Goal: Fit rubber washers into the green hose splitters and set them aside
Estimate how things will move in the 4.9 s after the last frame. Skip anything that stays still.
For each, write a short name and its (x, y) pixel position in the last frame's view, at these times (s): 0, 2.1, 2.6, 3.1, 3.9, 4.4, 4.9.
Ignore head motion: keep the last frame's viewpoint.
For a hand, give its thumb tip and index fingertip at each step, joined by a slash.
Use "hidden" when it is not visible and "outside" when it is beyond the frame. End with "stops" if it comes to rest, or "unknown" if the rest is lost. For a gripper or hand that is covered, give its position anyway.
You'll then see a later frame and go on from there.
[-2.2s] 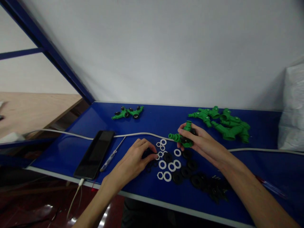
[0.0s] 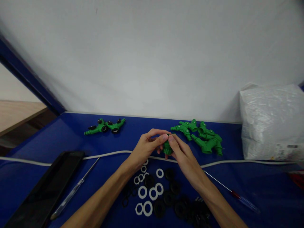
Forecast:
green Y-shaped hose splitter: (168, 147) (169, 148) (168, 147) (169, 147) (160, 143) (161, 144) (157, 149)
small black O-ring: (169, 135) (167, 141) (166, 142) (166, 142) hidden hidden hidden
left hand: (170, 135)/(170, 135) (169, 138)/(171, 143) (168, 137)/(169, 140) (167, 137)/(170, 139) (159, 131)/(162, 131) (161, 130)/(164, 132) (160, 129)/(158, 139)

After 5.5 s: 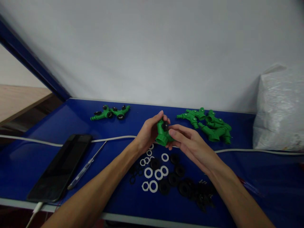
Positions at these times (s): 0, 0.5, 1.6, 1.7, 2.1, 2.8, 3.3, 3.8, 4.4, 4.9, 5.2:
green Y-shaped hose splitter: (163, 134) (161, 140) (163, 140) (163, 141) (164, 134) (173, 128) (175, 124) (153, 114) (158, 118) (166, 119) (169, 122)
white rubber washer: (165, 157) (165, 157) (165, 157) (165, 157) (165, 157) (165, 157) (165, 157) (165, 157) (163, 155) (182, 120) (183, 118)
left hand: (165, 111)/(166, 122) (170, 114)/(164, 130) (173, 121)/(174, 127) (174, 122)/(173, 127) (167, 115)/(173, 123) (169, 116)/(175, 119) (176, 122)/(178, 119) (150, 104)/(156, 111) (157, 108)/(160, 116) (167, 114)/(169, 116) (168, 115)/(173, 120)
right hand: (168, 131)/(165, 133) (159, 141)/(160, 140) (162, 137)/(161, 132) (162, 138)/(160, 130) (163, 138)/(164, 130) (170, 129)/(176, 122) (172, 128)/(184, 120) (162, 151)/(164, 149) (161, 154)/(161, 153) (184, 122)/(183, 123) (183, 123)/(182, 123)

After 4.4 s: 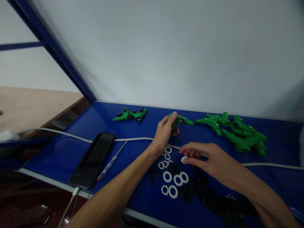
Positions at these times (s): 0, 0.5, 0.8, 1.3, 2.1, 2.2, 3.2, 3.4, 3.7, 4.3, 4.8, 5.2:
green Y-shaped hose splitter: (178, 122) (187, 123) (191, 127) (193, 131) (188, 132) (188, 132) (191, 132) (190, 133) (194, 133) (193, 126) stops
white rubber washer: (184, 160) (208, 126) (208, 123) (201, 130) (196, 131) (196, 132) (191, 132) (193, 133) (195, 132) (200, 131) (201, 133) (201, 134)
left hand: (178, 112)/(180, 120) (190, 118)/(190, 121) (190, 119)/(194, 125) (193, 125)/(200, 129) (194, 132)/(198, 130) (194, 132)/(198, 129) (192, 130)/(198, 128) (193, 132)/(200, 128) (189, 128)/(198, 121) (197, 124)/(199, 121) (197, 127)/(199, 120) (197, 128)/(200, 119)
right hand: (183, 158)/(182, 157) (211, 128)/(209, 129) (209, 128)/(207, 129) (200, 134)/(201, 128) (199, 134)/(195, 125) (202, 131)/(195, 126) (197, 135)/(193, 130) (197, 135)/(193, 130) (197, 133)/(194, 128) (199, 133)/(199, 129) (199, 133)/(200, 130) (199, 134)/(201, 132)

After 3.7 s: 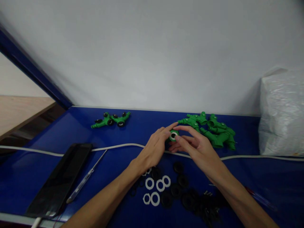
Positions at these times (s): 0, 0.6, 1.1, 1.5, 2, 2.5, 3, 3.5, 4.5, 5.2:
green Y-shaped hose splitter: (173, 136) (171, 129) stops
left hand: (168, 131)/(177, 123) (174, 127)/(177, 123) (174, 130)/(178, 122) (174, 130)/(178, 121) (173, 131)/(176, 121) (170, 126)/(175, 118) (174, 129)/(175, 122) (176, 132)/(175, 124) (173, 127)/(172, 125) (174, 129)/(173, 127)
right hand: (175, 136)/(172, 130) (175, 137)/(177, 131) (176, 136)/(178, 133) (176, 138)/(179, 134) (176, 137)/(178, 135) (176, 135)/(175, 133) (176, 136)/(180, 135) (177, 137)/(183, 137) (178, 134)/(176, 130) (177, 135)/(180, 134)

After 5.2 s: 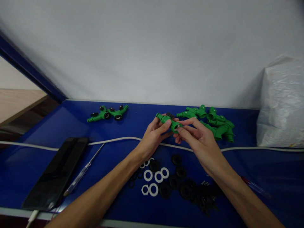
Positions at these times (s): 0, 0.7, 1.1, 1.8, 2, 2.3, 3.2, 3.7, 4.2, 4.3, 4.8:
green Y-shaped hose splitter: (170, 122) (170, 123) (170, 123) (171, 123) (171, 123) (173, 123) (173, 118) (172, 121) (172, 122) (173, 122) (177, 122)
left hand: (173, 121)/(172, 119) (173, 121)/(172, 120) (173, 121)/(172, 119) (173, 122)/(172, 120) (171, 120)/(172, 118) (171, 119)/(170, 120) (177, 126)/(175, 118) (180, 129)/(181, 122) (180, 130)/(182, 125) (180, 130)/(182, 128) (181, 130)/(185, 124)
right hand: (176, 127)/(179, 127) (176, 127)/(179, 128) (176, 127)/(180, 128) (173, 129)/(179, 128) (175, 127)/(178, 125) (178, 125)/(179, 121) (180, 123)/(182, 123) (181, 123)/(183, 127) (181, 124)/(184, 128) (182, 123)/(185, 127) (184, 125)/(188, 122)

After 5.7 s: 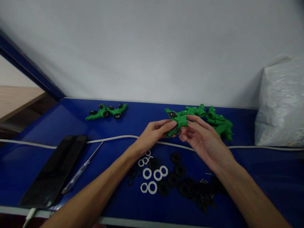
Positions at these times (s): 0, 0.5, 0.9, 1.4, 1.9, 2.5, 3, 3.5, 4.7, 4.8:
green Y-shaped hose splitter: (177, 122) (174, 123) (169, 125) (173, 125) (167, 124) (158, 121) (159, 121) (164, 125) stops
white rubber washer: hidden (181, 119) (172, 125) (175, 127) (172, 127) (160, 113) (161, 115) (168, 122) hidden hidden
black threaded adapter ring: (175, 158) (175, 158) (175, 158) (175, 158) (175, 158) (174, 157) (170, 155) (177, 123) (174, 128) (174, 128)
left hand: (177, 122)/(182, 123) (171, 114)/(176, 131) (165, 114)/(172, 130) (174, 119)/(179, 128) (172, 126)/(171, 119) (157, 106)/(165, 113) (159, 107)/(165, 114) (166, 114)/(168, 112) (164, 114)/(171, 118) (164, 115)/(171, 118)
right hand: (185, 121)/(187, 118) (179, 124)/(181, 118) (175, 128)/(174, 122) (175, 128)/(180, 127) (172, 130)/(175, 127) (168, 162)/(171, 158) (168, 163)/(164, 155) (176, 132)/(180, 127) (175, 131)/(170, 124) (173, 132)/(172, 125)

